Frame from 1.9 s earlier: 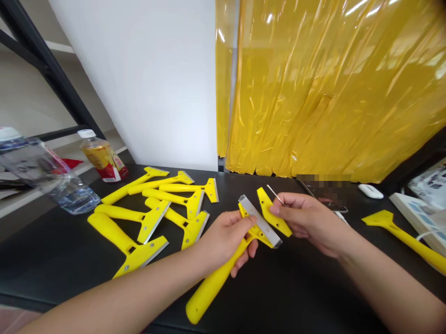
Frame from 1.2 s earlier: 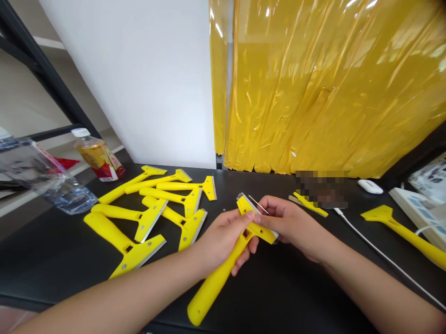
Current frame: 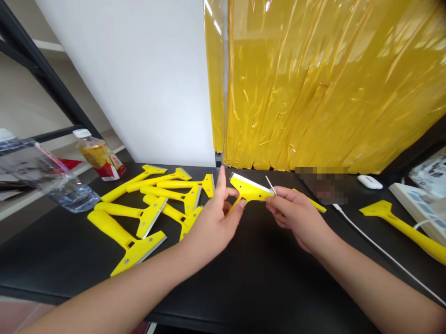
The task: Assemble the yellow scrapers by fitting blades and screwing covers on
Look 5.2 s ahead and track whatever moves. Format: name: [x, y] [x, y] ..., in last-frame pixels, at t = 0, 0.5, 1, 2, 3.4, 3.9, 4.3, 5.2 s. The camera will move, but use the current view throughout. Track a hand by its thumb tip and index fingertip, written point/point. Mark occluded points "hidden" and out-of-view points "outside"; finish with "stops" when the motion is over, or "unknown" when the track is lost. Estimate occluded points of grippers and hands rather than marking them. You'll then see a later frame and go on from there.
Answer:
yellow scraper with blade: [237, 201] [224, 221] [223, 220] [223, 224] [225, 231] [225, 230] [220, 224] [220, 228]
yellow cover plate: [251, 191] [233, 191] [229, 190] [232, 191] [238, 195] [239, 196] [233, 192] [232, 193]
small red-handled screwdriver: [275, 192] [270, 188] [275, 183] hidden [274, 214] [273, 213] [269, 208] [262, 199]
left hand: [246, 204]/[226, 171] [238, 192]/[240, 205] [233, 190]/[235, 203] [234, 192]/[240, 207] [240, 194]/[241, 214] [239, 194]/[243, 211] [235, 191]/[238, 208] [236, 194]/[235, 208]
right hand: [263, 198]/[272, 209] [266, 191]/[261, 197] [273, 188]/[275, 185] [253, 211]/[245, 209] [266, 191]/[268, 210] [268, 191]/[269, 209] [267, 193]/[258, 196] [259, 200]/[256, 201]

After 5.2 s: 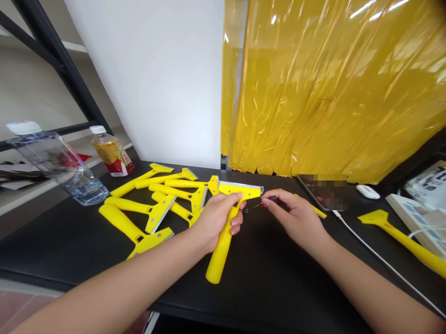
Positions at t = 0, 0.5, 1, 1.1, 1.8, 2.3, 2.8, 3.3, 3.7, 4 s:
yellow scraper with blade: [229, 225] [228, 226] [229, 226] [229, 226] [229, 226] [229, 226] [229, 227] [228, 234] stops
yellow cover plate: [240, 193] [240, 192] [240, 194] [241, 194] [241, 194] [240, 195] [241, 195] [242, 202] [245, 204] [245, 204]
small red-handled screwdriver: [268, 200] [272, 199] [273, 198] [274, 198] [277, 196] [278, 196] [275, 202] [285, 194] stops
left hand: [245, 194]/[243, 207] [243, 194]/[243, 208] [245, 195]/[244, 208] [244, 196]/[244, 208] [243, 196]/[243, 209] [244, 197]/[242, 209] [245, 197]/[242, 209] [247, 204]/[242, 212] stops
right hand: [265, 201]/[262, 202] [269, 200]/[267, 202] [270, 199]/[268, 201] [270, 199]/[268, 201] [277, 194]/[275, 196] [278, 192]/[277, 196] [272, 199]/[271, 204] [291, 189]/[289, 188] stops

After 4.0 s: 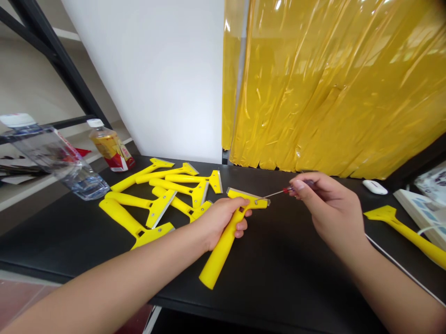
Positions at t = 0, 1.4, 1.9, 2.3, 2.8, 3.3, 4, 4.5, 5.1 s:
yellow scraper with blade: [231, 232] [228, 227] [227, 227] [228, 230] [229, 223] [229, 224] [228, 225] [228, 224] [229, 220]
yellow cover plate: [247, 199] [242, 194] [242, 193] [243, 194] [242, 192] [245, 195] [243, 195] [242, 194] [241, 190]
small red-handled screwdriver: [287, 190] [280, 199] [281, 193] [279, 192] [267, 183] [269, 190] [276, 191] [272, 187] [280, 182]
small metal screw: [256, 201] [250, 198] [250, 198] [252, 199] [251, 196] [252, 198] [250, 200] [249, 198] [248, 194]
left hand: [251, 203]/[251, 206] [246, 196]/[241, 206] [246, 197]/[240, 206] [247, 198]/[242, 208] [247, 195]/[244, 205] [248, 198]/[243, 209] [247, 197]/[243, 209] [246, 196]/[241, 206] [242, 190]/[241, 200]
right hand: [294, 184]/[291, 183] [279, 202]/[285, 200] [283, 190]/[283, 193] [287, 189]/[285, 189] [269, 179]/[271, 181] [276, 190]/[274, 188] [278, 186]/[280, 184] [276, 191]/[273, 189] [282, 175]/[279, 181]

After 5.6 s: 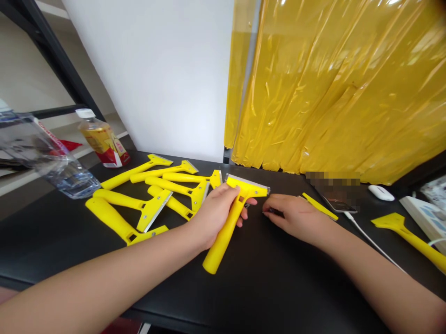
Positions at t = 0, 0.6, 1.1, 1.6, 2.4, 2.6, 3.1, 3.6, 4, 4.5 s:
yellow scraper with blade: [231, 220] [248, 244] [246, 237] [245, 235] [244, 235] [247, 236] [242, 229] [240, 226] [234, 212] [226, 204]
yellow cover plate: [247, 189] [281, 231] [278, 225] [279, 223] [281, 230] [285, 230] [278, 217] [274, 211] [260, 190] [244, 175]
small red-handled screwdriver: [288, 195] [286, 205] [288, 201] [286, 201] [289, 205] hidden hidden hidden [289, 201] [293, 185]
small metal screw: [256, 193] [289, 245] [286, 237] [287, 234] [288, 243] [292, 243] [285, 230] [280, 222] [269, 196] [253, 178]
left hand: [243, 188]/[244, 195] [276, 222]/[278, 238] [275, 216]/[273, 228] [270, 212]/[267, 213] [273, 214]/[263, 214] [272, 215]/[265, 215] [269, 210]/[257, 209] [266, 204]/[259, 202] [252, 185]/[249, 192] [240, 174]/[235, 181]
right hand: [268, 212]/[263, 215] [274, 214]/[270, 219] [280, 206]/[267, 208] [278, 205]/[268, 208] [277, 210]/[269, 212] [273, 210]/[265, 212] [275, 202]/[268, 209] [279, 200]/[264, 202] [286, 187]/[273, 193] [282, 186]/[280, 192]

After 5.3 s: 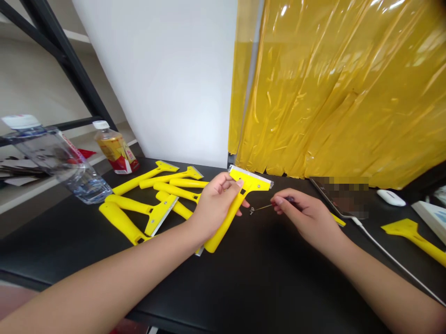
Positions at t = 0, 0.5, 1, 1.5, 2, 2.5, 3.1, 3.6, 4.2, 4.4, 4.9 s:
yellow scraper with blade: [232, 211] [232, 211] [232, 211] [237, 230] [243, 239] [243, 240] [242, 239] [239, 239] [238, 230] stops
yellow cover plate: [249, 182] [249, 182] [249, 182] [262, 208] [270, 219] [272, 222] [270, 220] [265, 213] [257, 206] [256, 204] [254, 202]
small red-handled screwdriver: [277, 203] [281, 202] [282, 204] [304, 198] [299, 196] [296, 198] [296, 199] [293, 204] [286, 208] [285, 207] [283, 204]
small metal screw: [259, 186] [258, 186] [259, 187] [271, 215] [277, 226] [280, 230] [278, 228] [271, 221] [262, 211] [262, 210] [260, 207]
small metal screw: hidden [253, 213] [261, 218] [261, 214] [262, 210] [261, 212] [260, 212] [257, 207] [253, 200] [252, 199] [251, 197]
left hand: [245, 181]/[239, 187] [245, 181]/[241, 187] [246, 182]/[242, 186] [255, 203]/[252, 207] [262, 211]/[260, 216] [263, 213]/[260, 219] [262, 212]/[258, 218] [259, 207]/[256, 213] [256, 201]/[251, 208] [255, 200]/[250, 207] [254, 198]/[249, 205]
right hand: [274, 200]/[272, 205] [279, 196]/[276, 202] [280, 195]/[278, 204] [315, 183]/[307, 192] [308, 186]/[301, 191] [302, 188]/[296, 194] [302, 189]/[297, 197] [293, 207]/[291, 199] [286, 212]/[294, 209] [286, 211]/[292, 208] [283, 210]/[289, 207]

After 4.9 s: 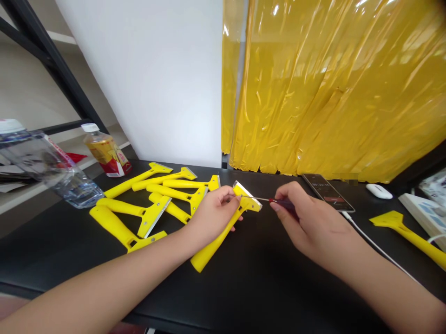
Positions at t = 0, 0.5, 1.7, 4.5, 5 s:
yellow scraper with blade: [229, 226] [228, 227] [228, 227] [216, 174] [216, 174]
yellow cover plate: [247, 200] [246, 200] [245, 200] hidden [254, 183]
yellow scraper body without blade: [415, 238] [415, 238] [415, 238] [282, 215] [229, 233]
left hand: [246, 197]/[241, 204] [245, 196]/[240, 203] [244, 198]/[241, 205] [260, 172]/[279, 177] [249, 189]/[242, 215]
right hand: [274, 207]/[279, 204] [273, 209]/[277, 206] [274, 209]/[279, 208] [280, 219]/[271, 229] [310, 190]/[312, 193]

